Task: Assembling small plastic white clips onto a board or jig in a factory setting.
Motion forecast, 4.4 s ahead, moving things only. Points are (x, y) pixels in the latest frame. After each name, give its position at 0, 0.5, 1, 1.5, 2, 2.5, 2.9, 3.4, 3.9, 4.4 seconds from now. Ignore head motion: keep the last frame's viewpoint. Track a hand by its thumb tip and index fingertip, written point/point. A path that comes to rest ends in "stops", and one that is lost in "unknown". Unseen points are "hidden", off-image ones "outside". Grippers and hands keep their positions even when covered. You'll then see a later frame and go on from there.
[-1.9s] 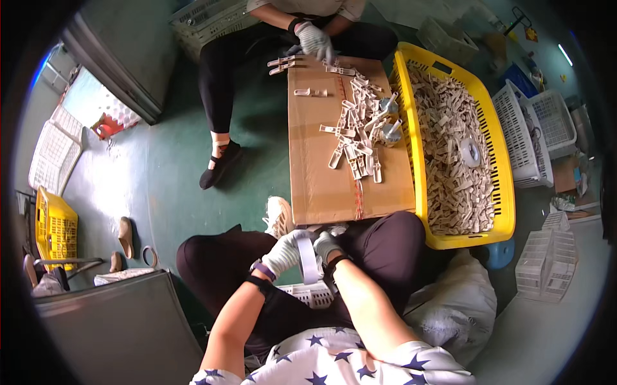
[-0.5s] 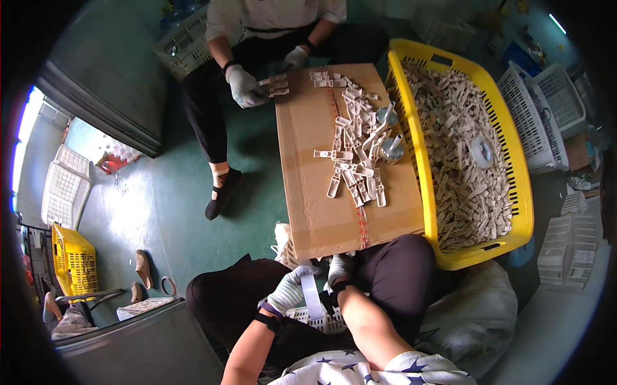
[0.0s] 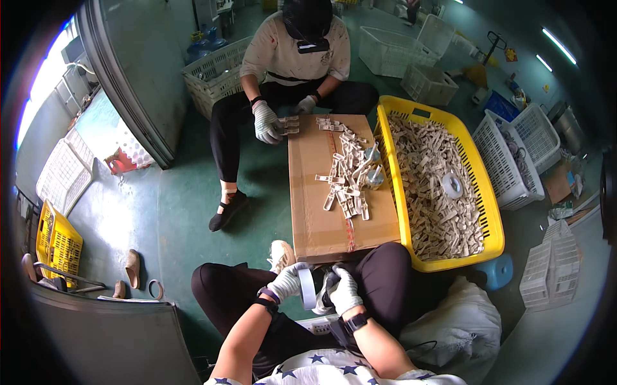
flat metal knife blade: hidden (356, 230) (349, 231) (344, 226) (349, 226) (340, 225) stops
left hand: (306, 267)/(311, 266) (307, 266)/(312, 267) (311, 272)/(314, 271) (312, 281)/(316, 266) (307, 267)/(308, 269) (310, 266)/(310, 265) (309, 264)/(310, 265) (307, 266)/(309, 266) (312, 277)/(314, 266) (312, 273)/(314, 265)
right hand: (340, 269)/(336, 271) (349, 236)/(349, 230) (361, 236)/(361, 230) (353, 232)/(355, 229) (349, 232)/(352, 231) (350, 229)/(348, 225) stops

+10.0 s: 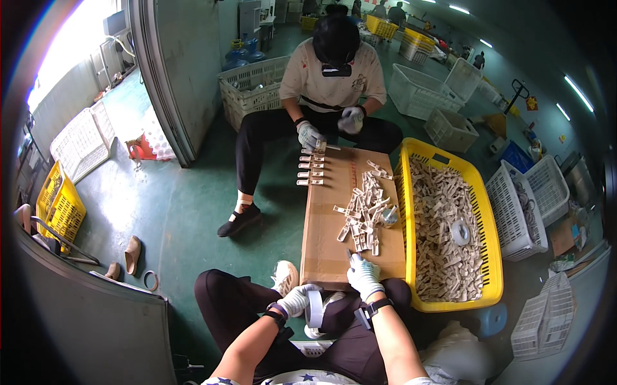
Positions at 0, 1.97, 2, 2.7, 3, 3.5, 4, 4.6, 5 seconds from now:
flat metal knife blade: (350, 257) (355, 258) (355, 257) (352, 260) (351, 267) (351, 270) (350, 271) (334, 277) (331, 278)
right hand: (354, 269)/(356, 262) (356, 268)/(358, 262) (356, 269)/(359, 262) (356, 272)/(351, 258) (358, 275)/(358, 270) (358, 277)/(358, 271) (358, 279)/(357, 270) (344, 281)/(341, 275) (338, 282)/(336, 280)

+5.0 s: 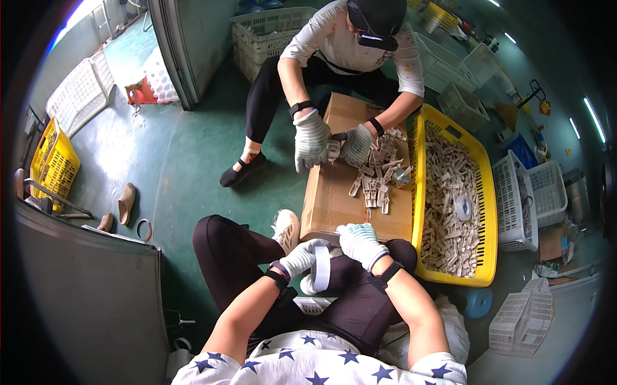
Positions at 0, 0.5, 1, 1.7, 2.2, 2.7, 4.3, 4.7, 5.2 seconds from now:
white tape roll: (322, 268) (322, 268) (321, 268) (311, 280) (330, 238) (330, 212) (365, 195) (363, 186) (321, 264)
flat metal knife blade: (339, 232) hidden hidden hidden (375, 216) stops
strip of tape: hidden hidden hidden hidden hidden (310, 185) (333, 110) (334, 108) hidden
left hand: (326, 259)/(331, 247) (328, 259)/(331, 247) (328, 257)/(331, 246) (319, 268)/(323, 261) (318, 221)/(325, 206) (319, 179)/(322, 158) (338, 109)/(326, 110) (341, 105)/(321, 107) (307, 203)/(291, 190)
right hand: (345, 237)/(343, 234) (338, 237)/(339, 236) (342, 237)/(341, 236) (351, 230)/(346, 225) (333, 235)/(324, 226) (332, 211)/(314, 213) (360, 224)/(352, 195) (357, 214)/(350, 192) (320, 267)/(311, 267)

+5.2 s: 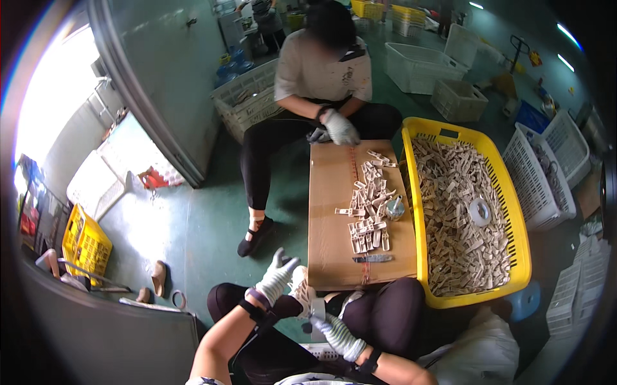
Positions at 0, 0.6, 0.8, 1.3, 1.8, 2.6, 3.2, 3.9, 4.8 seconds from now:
white tape roll: (318, 316) (319, 310) (321, 310) (319, 305) (316, 305) (316, 304) (313, 301) (305, 300) (300, 300)
left hand: (301, 260)/(289, 250) (312, 301)/(308, 287) (315, 298)/(312, 287) (314, 299)/(314, 289) (312, 302)/(315, 289) (314, 300)/(317, 293) (303, 293)/(308, 291) (300, 298)/(300, 287) (296, 285)/(306, 288)
right hand: (316, 320)/(310, 320) (318, 308)/(312, 309) (320, 309)/(313, 307) (319, 303)/(314, 301) (316, 305)/(312, 303) (316, 305)/(312, 302) (417, 344)/(414, 338) outside outside

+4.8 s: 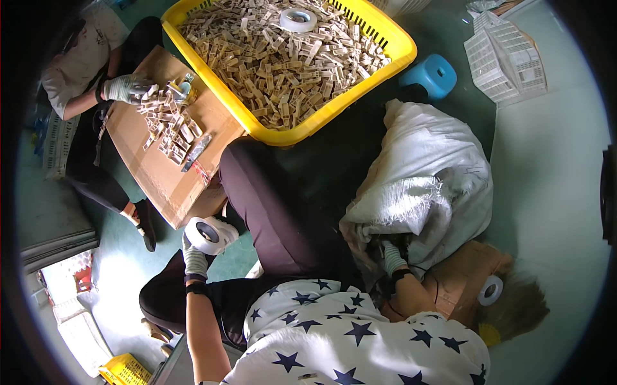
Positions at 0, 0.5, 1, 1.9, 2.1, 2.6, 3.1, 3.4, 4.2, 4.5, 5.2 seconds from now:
white tape roll: (205, 236) (206, 232) (217, 229) (230, 217) (230, 217) (245, 223) (231, 230) (223, 232) (259, 218) (246, 222) (248, 223)
metal caster wheel: hidden hidden hidden (336, 232) (126, 216) (86, 99) (97, 87) stops
metal caster wheel: hidden hidden hidden (355, 220) (145, 190) (101, 71) (112, 61) (131, 79) (114, 78) stops
metal caster wheel: (183, 90) (183, 90) (183, 90) (183, 90) (183, 90) (183, 90) (183, 90) (183, 90) (183, 90) (183, 90) (170, 74)
left hand: (189, 228)/(200, 221) (188, 228)/(199, 221) (197, 225)/(206, 216) (199, 213)/(208, 206) (206, 211)/(213, 204) (221, 214)/(222, 209) (201, 217)/(209, 206) (196, 217)/(204, 207) (232, 226)/(236, 222) (215, 211)/(221, 205) (224, 215)/(227, 209)
right hand: (384, 245)/(381, 245) (373, 239)/(372, 234) (360, 232)/(359, 225) (379, 222)/(371, 201) (289, 143)/(279, 128) (169, 44)/(173, 36) (170, 34)/(169, 25) (190, 41)/(195, 39) (212, 59)/(213, 60) (186, 58)/(189, 62) (181, 62)/(178, 49)

